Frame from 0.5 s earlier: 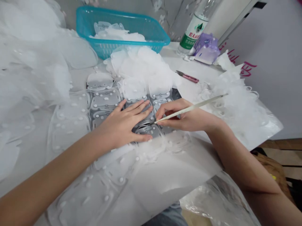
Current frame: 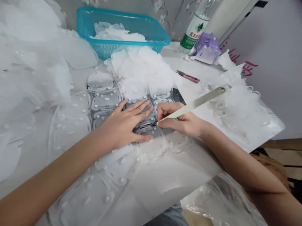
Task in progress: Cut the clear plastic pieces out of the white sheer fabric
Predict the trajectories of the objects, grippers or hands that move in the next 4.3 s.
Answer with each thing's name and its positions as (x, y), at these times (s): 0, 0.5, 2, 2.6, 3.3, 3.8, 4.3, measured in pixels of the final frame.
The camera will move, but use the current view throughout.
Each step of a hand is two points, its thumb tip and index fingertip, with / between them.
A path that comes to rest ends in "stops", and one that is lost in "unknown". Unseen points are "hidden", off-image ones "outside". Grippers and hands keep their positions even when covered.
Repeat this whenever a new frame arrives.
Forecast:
long metal craft knife: (193, 105) (200, 113) (189, 137) (188, 130) (194, 127) (199, 118) (194, 117)
white sheer fabric sheet with clear plastic pieces: (118, 154) (117, 153) (113, 144) (112, 146) (111, 143) stops
right hand: (160, 124)/(165, 124) (162, 126)/(170, 128) (156, 147)/(160, 150) (156, 142)/(159, 145) (157, 137)/(162, 143) (165, 135)/(170, 138) (155, 135)/(161, 139)

